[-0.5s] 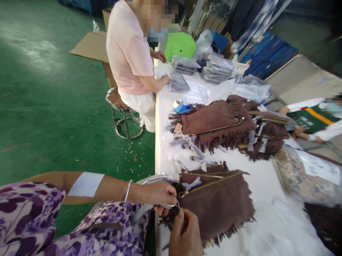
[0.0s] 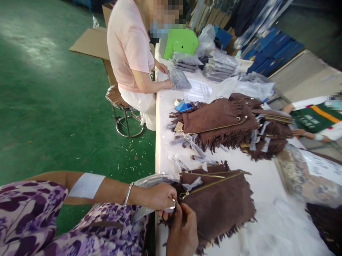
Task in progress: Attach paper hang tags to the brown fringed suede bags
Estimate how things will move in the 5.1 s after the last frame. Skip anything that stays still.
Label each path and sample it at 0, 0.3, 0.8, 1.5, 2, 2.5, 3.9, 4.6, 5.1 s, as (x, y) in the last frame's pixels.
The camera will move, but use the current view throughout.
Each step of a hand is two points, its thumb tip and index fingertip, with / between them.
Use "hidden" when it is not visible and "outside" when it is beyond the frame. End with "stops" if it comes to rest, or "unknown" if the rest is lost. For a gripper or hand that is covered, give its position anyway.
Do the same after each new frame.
brown paper hang tag: hidden hidden hidden (170, 231) (169, 231) (167, 232) (172, 231) (170, 219) (169, 218)
left hand: (176, 208)/(175, 208) (179, 207)/(177, 208) (178, 208)/(176, 209) (177, 206)/(176, 210) (175, 206)/(172, 209) (174, 209)/(175, 208) (174, 209)/(176, 212) (172, 193)/(172, 194) (174, 195)/(176, 190)
right hand: (180, 208)/(182, 206) (178, 210)/(180, 208) (176, 218)/(176, 208) (181, 210)/(179, 209) (181, 209)/(180, 209) (178, 208)/(178, 206) (180, 217)/(182, 215) (179, 209)/(179, 201) (180, 203)/(178, 203)

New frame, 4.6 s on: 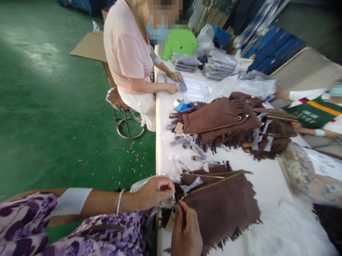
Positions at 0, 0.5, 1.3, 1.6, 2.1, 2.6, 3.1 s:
left hand: (172, 195)/(173, 196) (174, 197)/(177, 192) (178, 206)/(178, 205) (176, 202)/(175, 200) (170, 202)/(176, 207) (169, 235)/(183, 222) (172, 215)/(178, 218)
right hand: (179, 211)/(180, 203) (181, 206)/(179, 205) (185, 209)/(182, 205) (183, 217)/(184, 213) (177, 223)/(180, 218) (175, 226)/(173, 212) (186, 230)/(180, 222)

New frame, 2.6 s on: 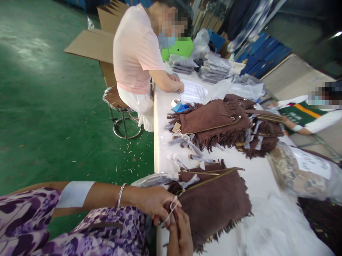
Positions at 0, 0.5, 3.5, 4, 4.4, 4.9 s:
brown fringed suede bag: (214, 204) (214, 205) (213, 128) (204, 122) (204, 120) (199, 122)
brown fringed suede bag: (203, 169) (203, 169) (203, 169) (203, 169) (206, 181) (209, 195)
left hand: (169, 227)/(182, 216) (171, 210)/(177, 213) (207, 119)/(209, 117) (201, 127)/(196, 123) (198, 135)/(200, 123) (185, 182)/(188, 176)
right hand: (174, 220)/(172, 208) (185, 223)/(178, 216) (209, 171)/(219, 164) unknown

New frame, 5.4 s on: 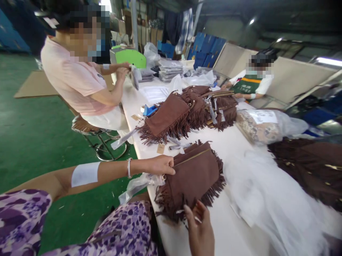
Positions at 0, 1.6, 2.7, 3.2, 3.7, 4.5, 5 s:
brown fringed suede bag: (192, 176) (198, 182) (198, 182) (198, 182) (198, 182) (198, 179) (198, 178)
brown paper hang tag: hidden outside hidden hidden (175, 247) hidden hidden
left hand: (174, 173)/(170, 169) outside outside (181, 229)/(176, 229) (168, 223)/(164, 223) (164, 201)/(165, 195) unknown
right hand: (190, 208)/(197, 202) outside unknown

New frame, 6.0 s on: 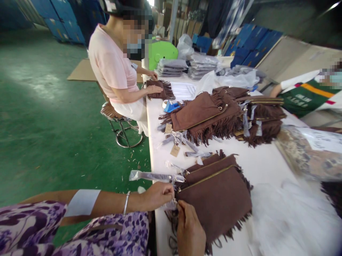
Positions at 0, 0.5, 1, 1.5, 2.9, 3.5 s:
brown paper hang tag: hidden hidden (174, 219) (173, 216) (170, 222) (172, 230)
left hand: (172, 199)/(171, 200) (172, 190)/(172, 194) (179, 197)/(179, 195) (177, 200)/(176, 201) (167, 220)/(183, 205) (171, 209)/(172, 206)
right hand: (181, 209)/(178, 204) (178, 198)/(174, 196) (178, 199)/(176, 199) (180, 202)/(180, 200) (173, 208)/(170, 203) (180, 215)/(175, 209)

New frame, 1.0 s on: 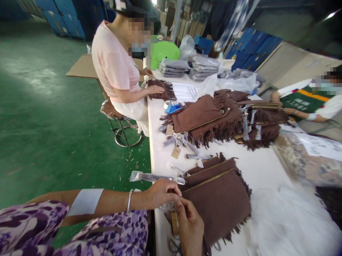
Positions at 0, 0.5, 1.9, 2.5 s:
brown paper hang tag: (175, 223) (174, 219) (171, 226) (174, 234)
left hand: (180, 200)/(181, 198) (179, 203)/(178, 204) (169, 223)/(184, 208) (173, 212)/(174, 209)
right hand: (179, 202)/(177, 201) (182, 205)/(181, 203) (175, 211)/(172, 206) (181, 219)/(176, 212)

